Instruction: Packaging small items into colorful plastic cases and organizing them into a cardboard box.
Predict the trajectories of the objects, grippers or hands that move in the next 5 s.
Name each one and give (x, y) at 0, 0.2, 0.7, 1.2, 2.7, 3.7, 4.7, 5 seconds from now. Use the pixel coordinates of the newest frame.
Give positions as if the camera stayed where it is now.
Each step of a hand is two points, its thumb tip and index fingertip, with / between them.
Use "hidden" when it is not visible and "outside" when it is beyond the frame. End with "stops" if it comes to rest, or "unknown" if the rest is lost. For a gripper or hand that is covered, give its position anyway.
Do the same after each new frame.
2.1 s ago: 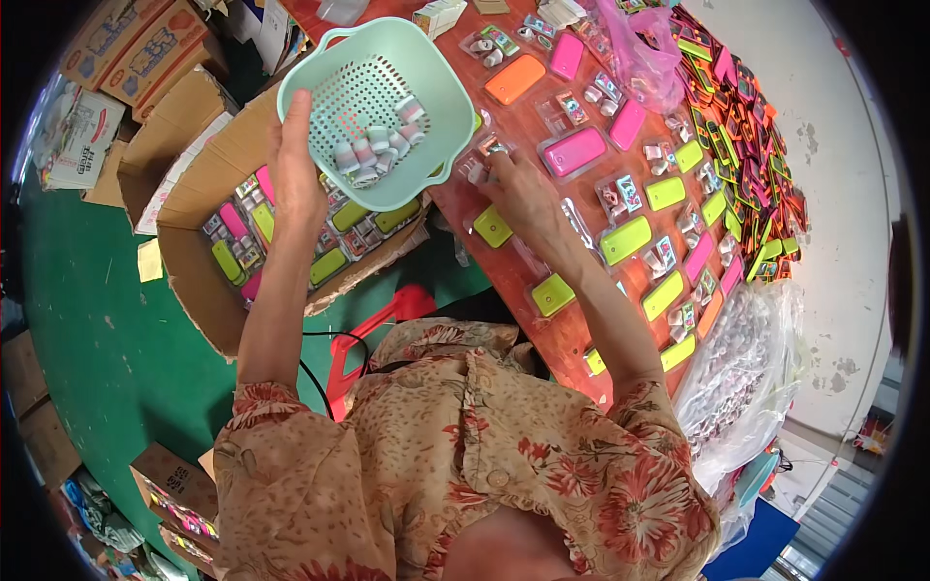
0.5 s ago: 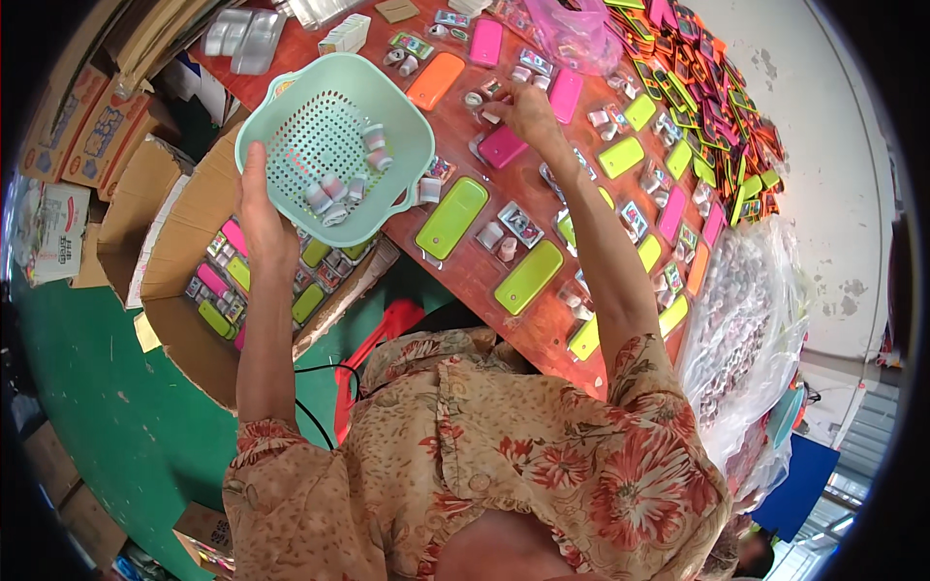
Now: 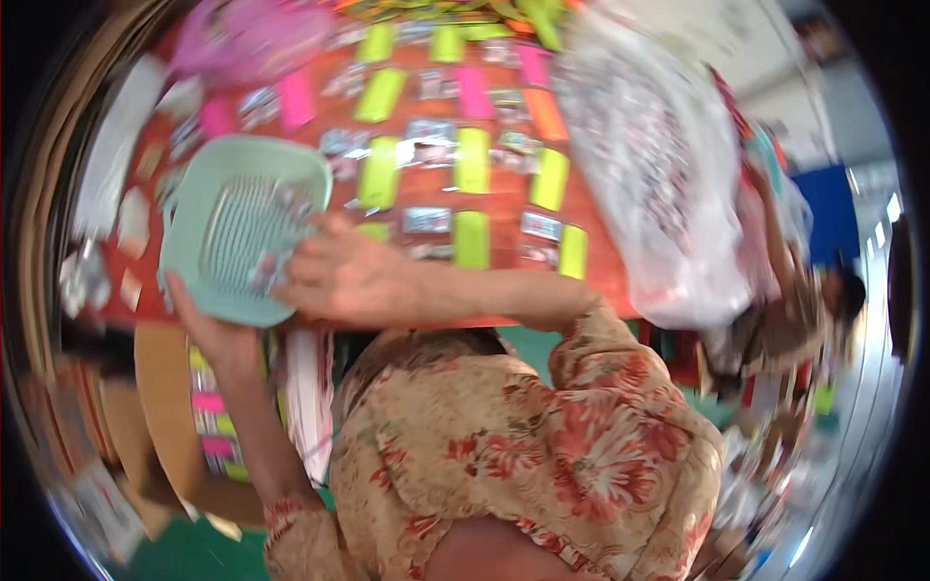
mint green plastic basket: (246, 229) (366, 198) (688, 169) (686, 185) stops
left hand: (172, 275)/(203, 236) (257, 230)/(309, 196) (363, 252)/(357, 227) (444, 282)/(447, 265) (508, 243)/(503, 235) (493, 187)/(486, 178) (466, 165)/(465, 157) (478, 149)/(481, 144)
right hand: (319, 305)/(287, 283) (421, 287)/(405, 275) (689, 197)/(686, 180) (554, 258)/(554, 241) (540, 291)/(534, 272) (516, 167)/(524, 167) (493, 161)/(488, 158) (521, 101)/(524, 102)

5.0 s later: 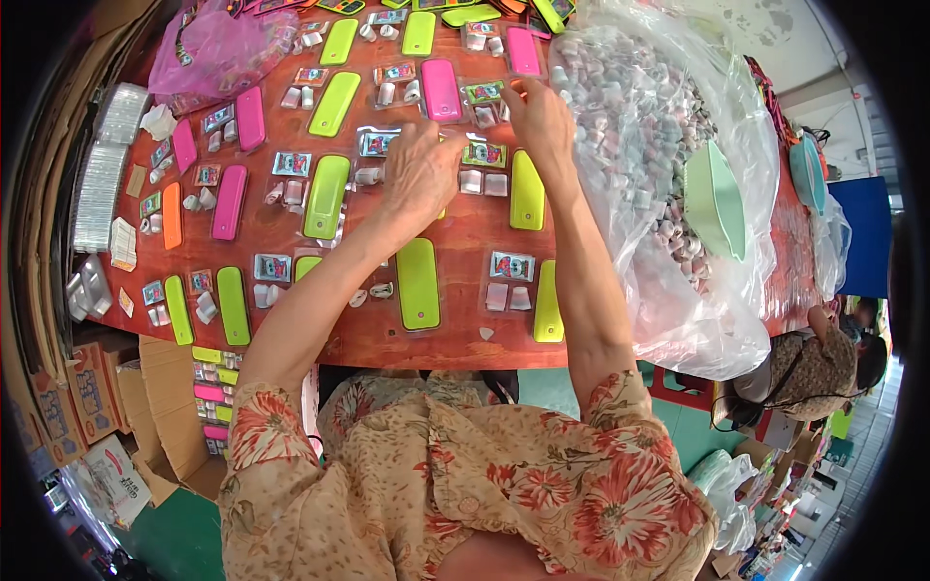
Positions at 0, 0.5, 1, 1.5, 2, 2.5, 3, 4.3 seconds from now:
left hand: (458, 155)/(463, 148) (468, 145)/(470, 136) (463, 134)/(471, 127) (465, 134)/(464, 136) (438, 94)/(436, 87) (419, 97)/(415, 92) (407, 94)/(402, 88) (328, 56)/(323, 54)
right hand: (512, 94)/(518, 95) (509, 120)/(505, 120) (485, 112)/(482, 109) (483, 104)/(483, 103) (504, 48)/(501, 44) (500, 45)/(494, 40) (485, 56)/(484, 53) (402, 38)/(397, 38)

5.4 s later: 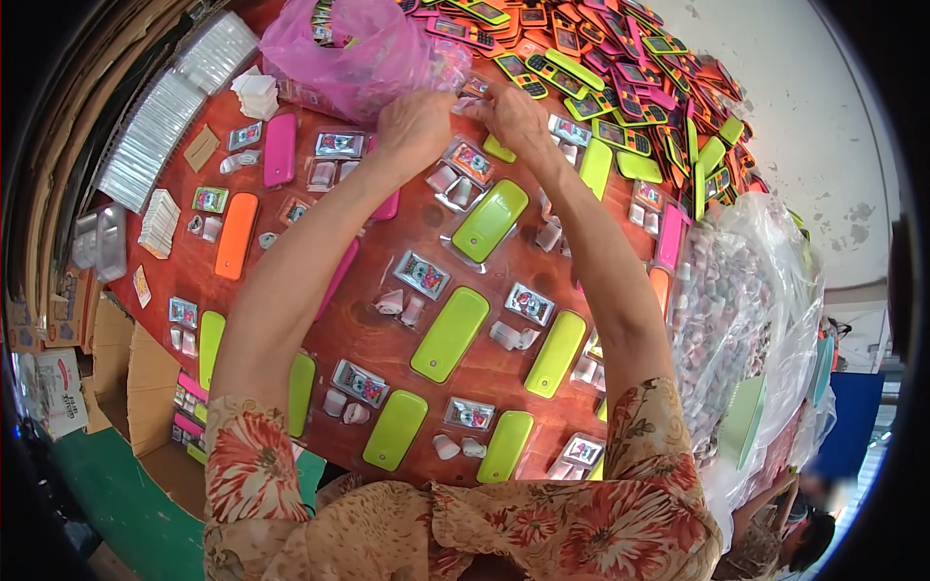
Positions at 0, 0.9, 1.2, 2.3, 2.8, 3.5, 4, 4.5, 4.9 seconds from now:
left hand: (444, 113)/(450, 109) (458, 120)/(459, 120) (447, 114)/(455, 114) (451, 131)/(451, 126) (453, 127)/(453, 124) (450, 119)/(452, 120) (419, 143)/(435, 138) (423, 184)/(439, 180) (425, 189)/(432, 186)
right hand: (467, 110)/(490, 100) (486, 125)/(481, 111) (490, 115)/(488, 104) (493, 107)/(486, 90) (484, 92)/(484, 79) (488, 94)/(487, 83) (474, 183)/(472, 175) (476, 192)/(472, 184) (478, 205)/(478, 201)

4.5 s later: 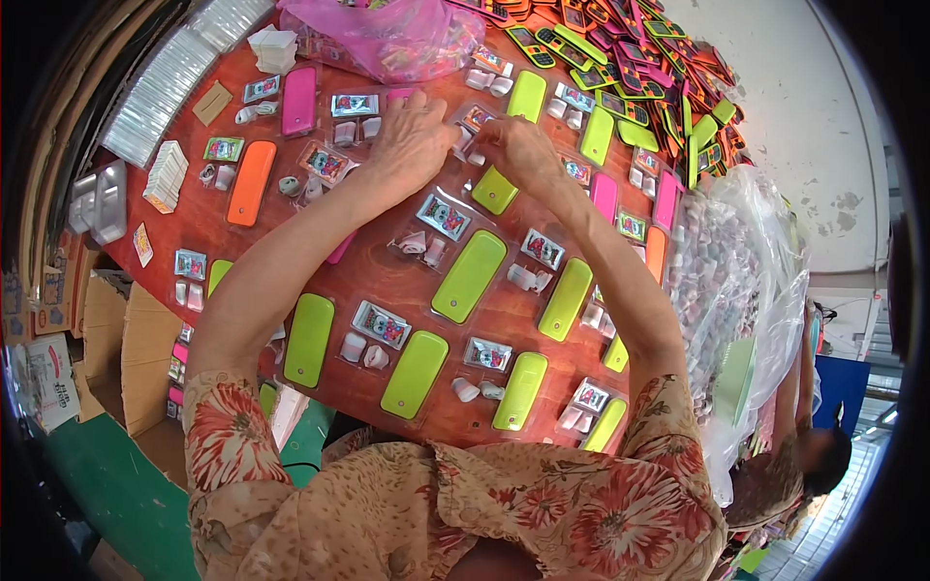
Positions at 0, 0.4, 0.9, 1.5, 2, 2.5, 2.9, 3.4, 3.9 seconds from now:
left hand: (440, 140)/(454, 138) (442, 145)/(447, 143) (446, 135)/(447, 132) (546, 193)/(536, 189) (542, 168)/(551, 162) (506, 238)/(514, 233) (514, 247)/(508, 247) (512, 248)/(512, 247) (512, 240)/(512, 237)
right hand: (488, 151)/(485, 144) (491, 163)/(490, 160) (572, 172)/(577, 165) (574, 189)/(572, 185) (544, 276)/(538, 262) (550, 259)/(549, 243) (557, 258)/(559, 245) (555, 261)/(553, 252) (543, 257)/(553, 252)

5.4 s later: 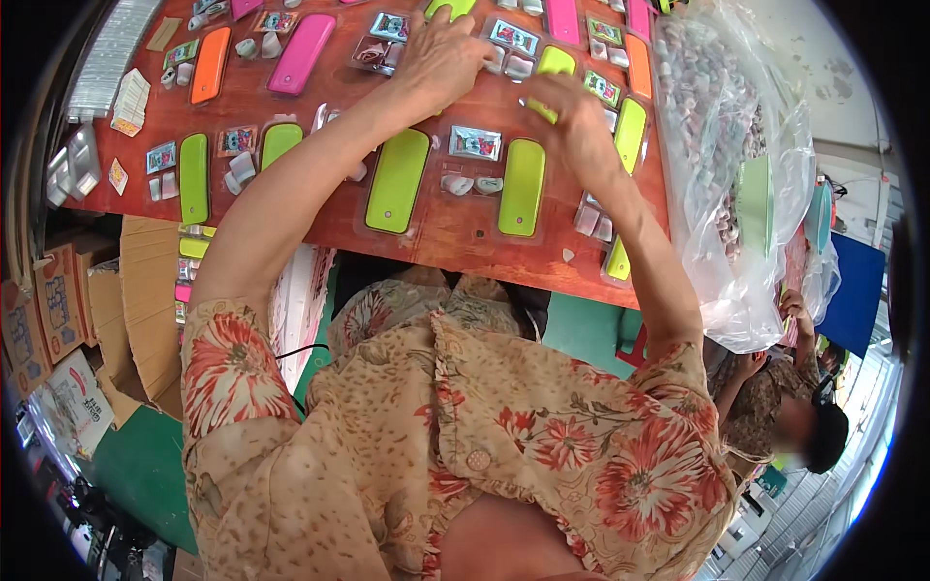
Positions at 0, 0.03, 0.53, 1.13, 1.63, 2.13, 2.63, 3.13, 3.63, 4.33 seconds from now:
left hand: (483, 62)/(489, 56) (482, 62)/(487, 52) (428, 113)/(433, 93) (403, 154)/(408, 133) (329, 171)/(329, 150) (334, 180)/(343, 156) (338, 182)/(344, 158) (338, 183)/(344, 159) (339, 183)/(345, 159) (348, 185)/(341, 180)
right hand: (523, 120)/(518, 103) (516, 143)/(510, 120) (495, 181)/(488, 171) (504, 148)/(502, 138) (488, 185)/(478, 169) (390, 168)/(369, 158) (392, 182)/(386, 170) (393, 184)/(374, 168) (399, 194)/(379, 177) (416, 60)/(405, 46)

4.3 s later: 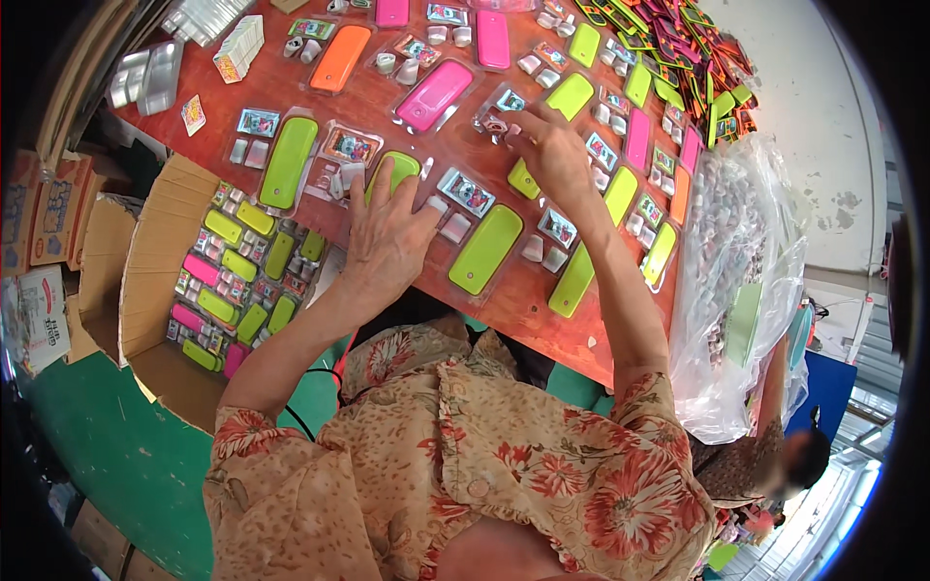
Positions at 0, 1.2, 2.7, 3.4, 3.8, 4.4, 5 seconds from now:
wrapped marshmallow: (352, 174) (352, 174) (358, 176) (361, 178) (361, 185) stops
wrapped marshmallow: (337, 186) (337, 186) (337, 186) (336, 173) (299, 174) (334, 182) (339, 177)
left hand: (431, 227)/(424, 220) (486, 129)/(493, 125) (321, 176)/(320, 158) (348, 192)/(345, 165) (298, 187)/(293, 169) (332, 196)/(339, 175) (340, 188)/(336, 175)
right hand: (517, 138)/(511, 122) (521, 139)/(526, 130) (385, 192)/(370, 161) (379, 178)/(372, 167) (392, 196)/(372, 183) (387, 191)/(382, 182) (386, 198)/(383, 191)

